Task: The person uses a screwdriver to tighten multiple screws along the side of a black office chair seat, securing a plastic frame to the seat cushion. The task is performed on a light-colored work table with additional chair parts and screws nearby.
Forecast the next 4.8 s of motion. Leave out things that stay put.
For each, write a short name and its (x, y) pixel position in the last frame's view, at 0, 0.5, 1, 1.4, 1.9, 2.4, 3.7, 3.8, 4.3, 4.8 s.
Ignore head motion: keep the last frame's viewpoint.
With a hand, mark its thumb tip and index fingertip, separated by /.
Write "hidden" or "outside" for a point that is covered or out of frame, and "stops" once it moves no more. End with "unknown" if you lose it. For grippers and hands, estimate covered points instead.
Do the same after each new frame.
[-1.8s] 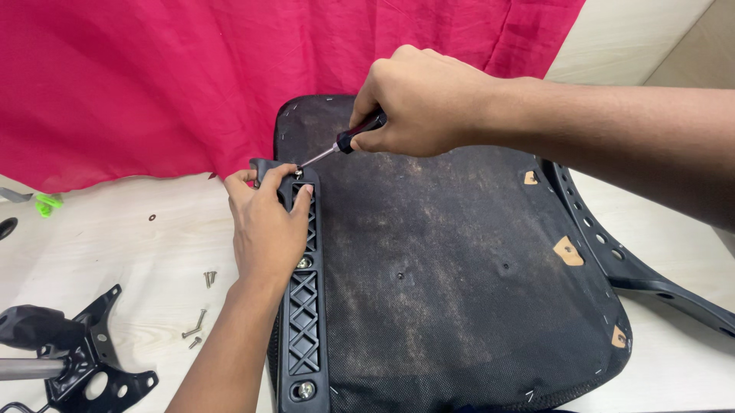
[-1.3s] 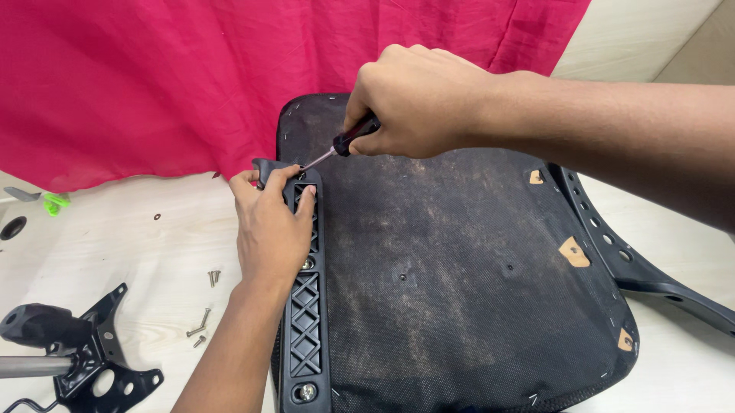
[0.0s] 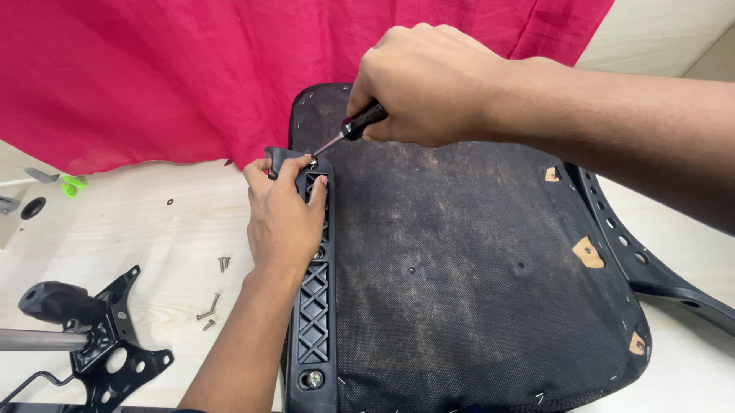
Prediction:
black-handled screwdriver: (356, 126) (353, 132) (354, 152) (355, 154) (352, 141) (349, 135) (346, 126) (346, 123) (333, 81) (324, 70)
right hand: (372, 132)/(367, 115) (369, 139)/(363, 120) (366, 162)/(382, 151) (363, 160)/(365, 144) (364, 145)/(370, 134) (360, 137)/(364, 121) (364, 123)/(362, 109) (357, 120)/(352, 94) (315, 56)/(318, 18) (322, 41)/outside

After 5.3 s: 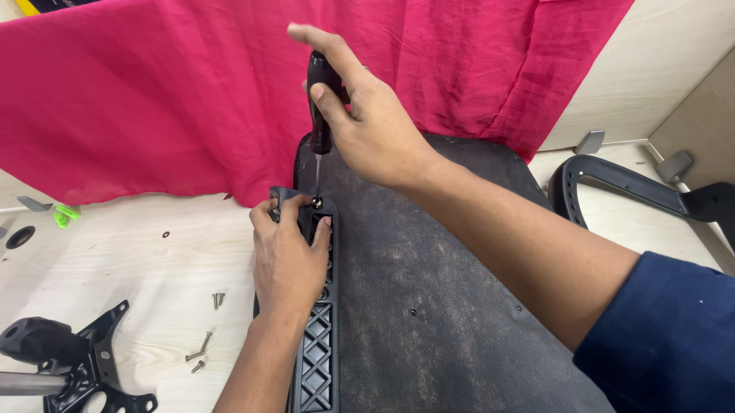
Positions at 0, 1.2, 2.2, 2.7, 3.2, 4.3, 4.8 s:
black-handled screwdriver: (320, 124) (334, 125) stops
left hand: (327, 221)/(305, 200) (324, 221)/(310, 202) (324, 221)/(308, 200) (325, 224)/(310, 203) (323, 224)/(308, 202) (325, 220)/(254, 212) (335, 220)/(308, 243)
right hand: (313, 91)/(293, 29) (330, 97)/(321, 34) (338, 90)/(320, 33) (344, 87)/(322, 37) (337, 92)/(328, 44) (340, 95)/(325, 29) (334, 106)/(319, 57)

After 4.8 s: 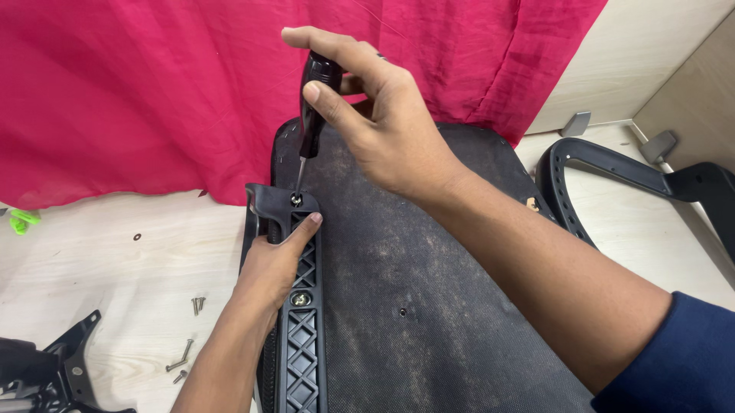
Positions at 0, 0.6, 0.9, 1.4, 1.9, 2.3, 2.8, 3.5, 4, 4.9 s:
left hand: (318, 217)/(291, 240) (307, 214)/(286, 236) (304, 214)/(279, 241) (303, 214)/(279, 245) (303, 215)/(276, 244) (304, 213)/(283, 238) (303, 214)/(280, 242) (301, 214)/(282, 240) stops
right hand: (310, 96)/(289, 39) (313, 77)/(287, 26) (312, 79)/(289, 32) (326, 85)/(297, 28) (330, 101)/(310, 46) (306, 105)/(283, 47) (325, 97)/(308, 46) (316, 101)/(305, 56) (323, 94)/(303, 36) (316, 94)/(297, 20)

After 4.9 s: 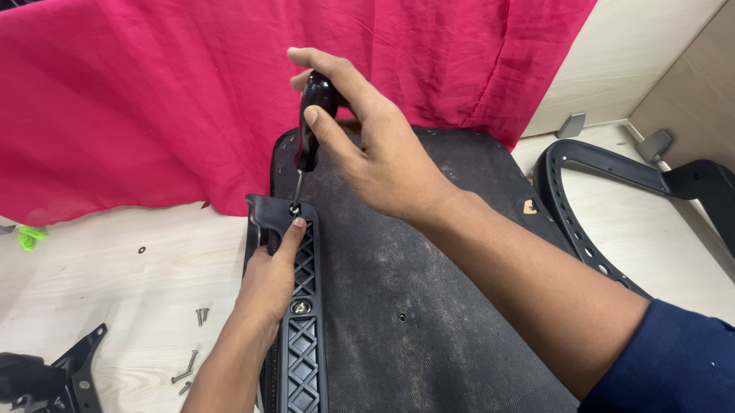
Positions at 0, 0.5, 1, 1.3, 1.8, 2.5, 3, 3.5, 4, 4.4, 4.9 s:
right hand: (308, 110)/(287, 41) (326, 124)/(312, 73) (314, 113)/(301, 58) (324, 120)/(312, 73) (311, 115)/(296, 45) (315, 117)/(298, 47) (309, 118)/(284, 50) (325, 107)/(308, 39) (319, 120)/(305, 70) (319, 105)/(303, 50) (327, 113)/(308, 53)

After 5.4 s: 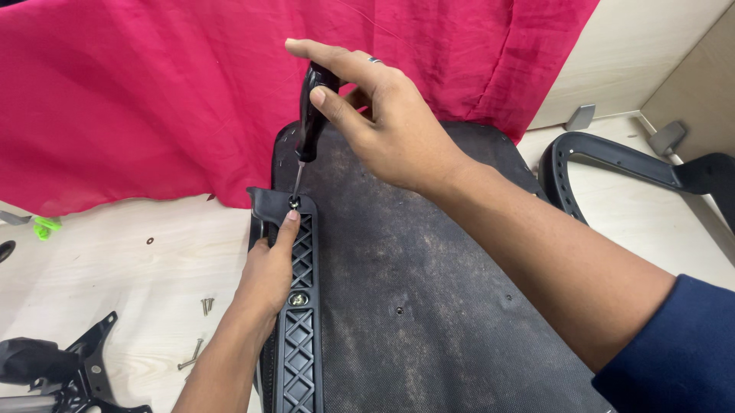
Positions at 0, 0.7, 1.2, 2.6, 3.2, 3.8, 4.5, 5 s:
black-handled screwdriver: (310, 131) (306, 130) (310, 129) (297, 130) (297, 131) (295, 135) (297, 131) (305, 134)
right hand: (314, 99)/(290, 39) (320, 110)/(301, 63) (307, 102)/(291, 41) (309, 98)/(277, 28) (301, 110)/(267, 52) (293, 111)/(260, 53) (301, 106)/(279, 50) (303, 110)/(288, 68)

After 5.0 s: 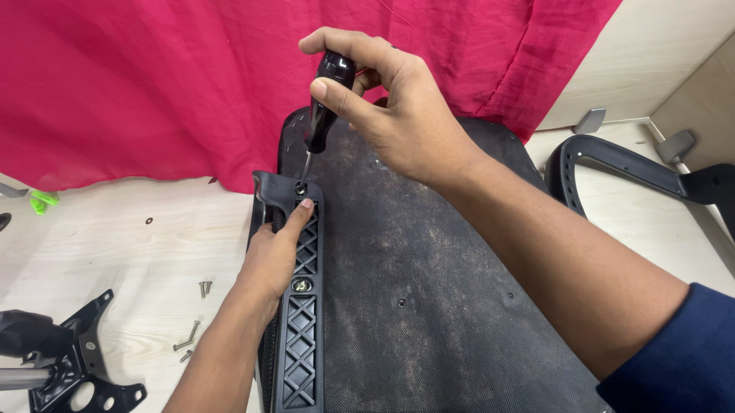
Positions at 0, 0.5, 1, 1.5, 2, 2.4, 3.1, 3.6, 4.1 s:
black-handled screwdriver: (320, 119) (318, 117) (318, 117) (332, 121) (330, 120) (330, 118) (336, 130) (336, 143) (333, 143)
right hand: (321, 94)/(307, 51) (334, 88)/(306, 18) (329, 95)/(308, 34) (337, 94)/(321, 47) (331, 89)/(315, 24) (320, 82)/(317, 19) (342, 116)/(364, 100) (353, 157)/(344, 132) (346, 153)/(342, 131)

